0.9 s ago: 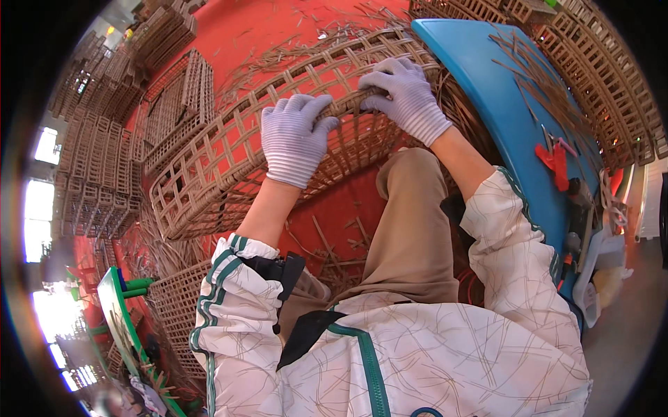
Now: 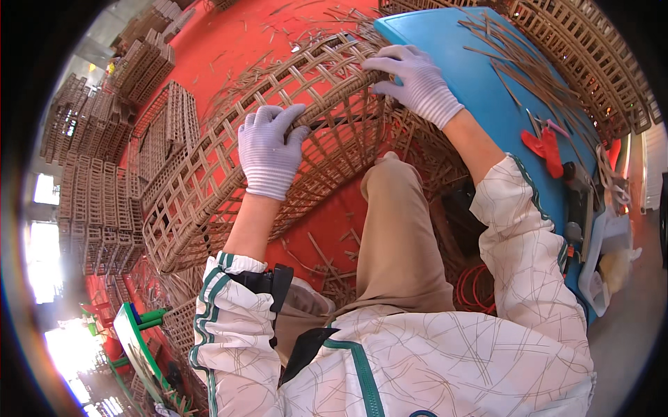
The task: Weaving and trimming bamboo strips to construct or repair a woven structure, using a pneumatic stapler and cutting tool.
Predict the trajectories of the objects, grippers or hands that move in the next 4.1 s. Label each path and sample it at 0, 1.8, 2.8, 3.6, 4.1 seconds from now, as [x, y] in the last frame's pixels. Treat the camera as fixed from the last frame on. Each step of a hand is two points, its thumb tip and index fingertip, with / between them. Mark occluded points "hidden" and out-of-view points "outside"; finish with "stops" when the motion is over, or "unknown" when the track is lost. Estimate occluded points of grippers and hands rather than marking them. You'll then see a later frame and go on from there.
rectangular woven basket: [277, 151] [255, 159] [256, 158] [234, 190] [223, 200]
left hand: [307, 128]/[300, 107] [307, 120]/[298, 112] [308, 124]/[302, 107] [214, 201]/[199, 189] [214, 194]/[203, 185]
right hand: [376, 85]/[369, 63] [329, 101]/[327, 82] [327, 109]/[321, 90] [239, 179]/[225, 163] [215, 188]/[203, 182]

